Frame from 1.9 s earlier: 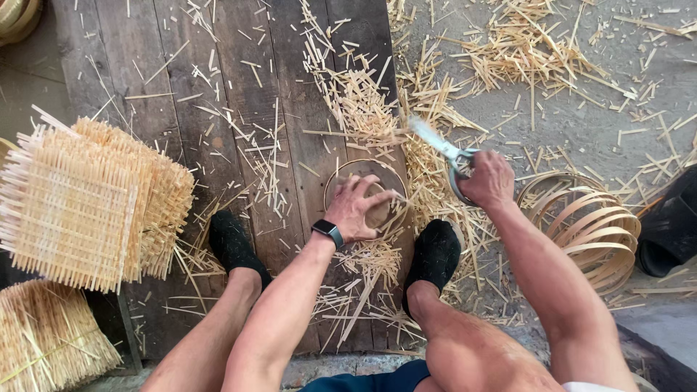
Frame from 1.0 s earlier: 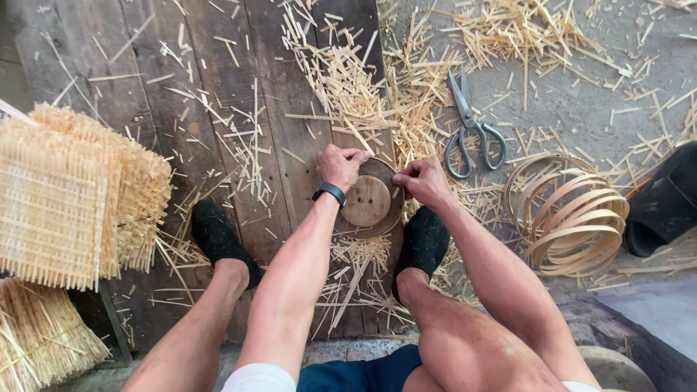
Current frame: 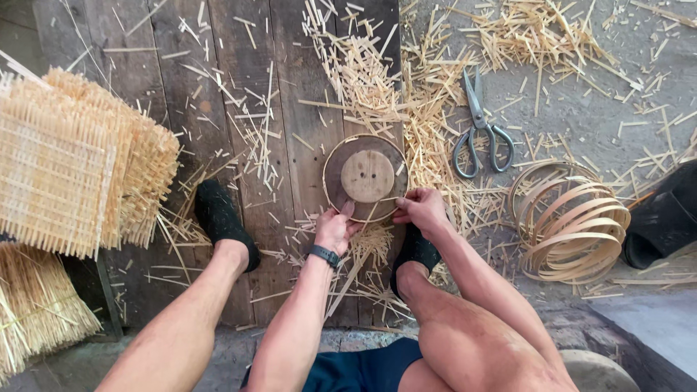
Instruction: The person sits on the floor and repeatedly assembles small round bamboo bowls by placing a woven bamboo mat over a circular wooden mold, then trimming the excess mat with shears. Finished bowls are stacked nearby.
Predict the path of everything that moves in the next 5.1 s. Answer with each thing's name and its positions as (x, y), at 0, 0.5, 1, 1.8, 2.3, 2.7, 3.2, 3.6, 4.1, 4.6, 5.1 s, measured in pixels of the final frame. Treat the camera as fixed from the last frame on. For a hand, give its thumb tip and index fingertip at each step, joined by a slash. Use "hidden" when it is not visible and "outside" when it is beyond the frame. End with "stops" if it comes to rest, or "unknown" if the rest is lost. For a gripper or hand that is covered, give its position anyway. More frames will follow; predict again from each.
round wooden mold: (366, 177) (385, 185) (421, 194) (415, 203) (344, 178) (343, 172) (343, 172) hidden hidden hidden hidden
round woven bamboo bowl: (366, 179) (381, 174) (320, 175) outside stops
tan woven bamboo mat: (52, 169) (52, 169) (52, 169) (52, 169) (52, 169) (42, 152) (4, 130) (346, 172) (341, 166) (343, 176) (343, 172)
pale yellow woven bamboo mat: hidden hidden hidden hidden hidden hidden hidden hidden hidden (93, 128) (178, 121)
left hand: (351, 203)/(355, 202) (367, 205)/(356, 176) (273, 152)/(287, 176) (333, 157)/(338, 163) (235, 150)/(206, 125) (108, 195)/(46, 175) (6, 164)/(6, 155) (347, 227)/(351, 209) (287, 171)/(284, 168) (71, 188)/(49, 199) (313, 179)/(305, 173)
right hand: (397, 198)/(397, 200) (386, 194)/(399, 177) (451, 207)/(430, 188) (441, 213)/(427, 197) (374, 193)/(371, 194) (378, 194)/(373, 201) (393, 187)/(385, 189) (385, 174)/(389, 161) (399, 166)/(399, 167) (386, 175)/(394, 163) (386, 172)/(394, 162)

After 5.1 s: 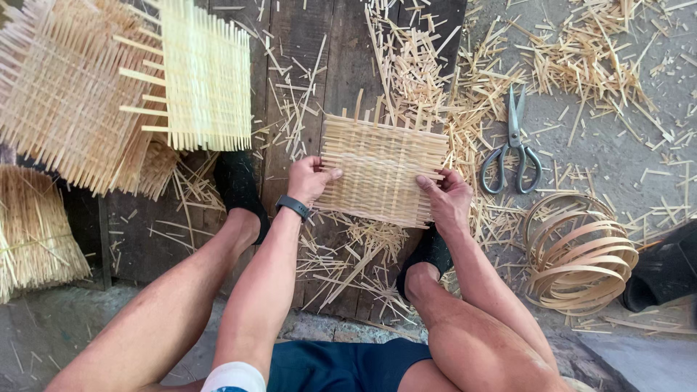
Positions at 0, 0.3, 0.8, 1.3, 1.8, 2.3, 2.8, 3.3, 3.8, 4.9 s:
tan woven bamboo mat: (381, 171) (380, 170) (379, 173) (388, 174) (395, 175) stops
thin bamboo ring: hidden hidden hidden hidden (599, 282) (604, 279) (557, 331) (438, 316) (442, 199) (426, 241)
left hand: (341, 172)/(333, 164) (333, 171)/(314, 160) (368, 213)/(369, 213) (369, 214)/(370, 212) (383, 220)/(382, 227) (422, 241)/(421, 238) (504, 252)/(513, 241) (367, 193)/(412, 249) (341, 154)/(366, 168) (398, 176)/(378, 191)
right hand: (420, 177)/(428, 169) (415, 177)/(430, 168) (415, 178)/(429, 170) (421, 179)/(434, 170) (625, 301)/(632, 302) (640, 299)/(645, 300) (570, 317)/(620, 289) (381, 281)/(390, 261) (597, 187)/(529, 185) (479, 184)/(508, 220)

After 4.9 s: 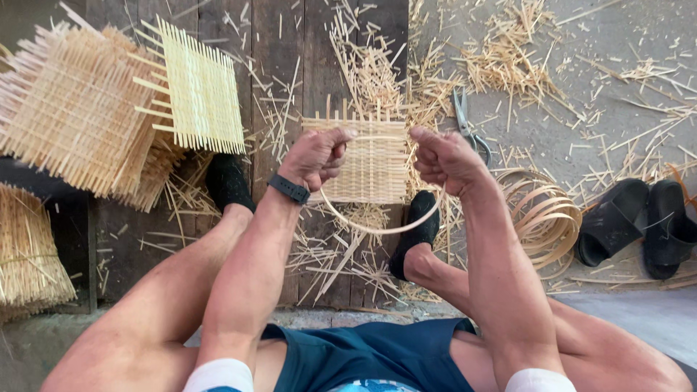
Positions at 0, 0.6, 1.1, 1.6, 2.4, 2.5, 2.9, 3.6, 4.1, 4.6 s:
tan woven bamboo mat: (362, 160) (362, 160) (362, 160) (362, 160) (362, 160) (362, 160) (357, 137) (364, 139) (356, 158) (360, 163)
thin bamboo ring: (381, 183) (357, 148) (345, 152) (347, 149) (349, 150) (350, 153) (355, 147) (359, 145) (356, 157) (360, 164)
left hand: (351, 131)/(337, 145) (294, 132)/(299, 129) (308, 156)/(304, 146) (310, 153)/(306, 139) (313, 155)/(306, 151) (313, 156)/(307, 152) (348, 119)/(351, 110) (350, 117)/(351, 113) (347, 121)/(355, 123) (350, 121)/(348, 116)
right hand: (414, 129)/(439, 154) (390, 141)/(394, 135) (382, 151)/(387, 139) (385, 148)/(389, 138) (388, 147)/(393, 142) (388, 147)/(393, 142) (334, 192)/(332, 141) (343, 181)/(333, 146) (361, 119)/(361, 118) (389, 103)/(384, 102)

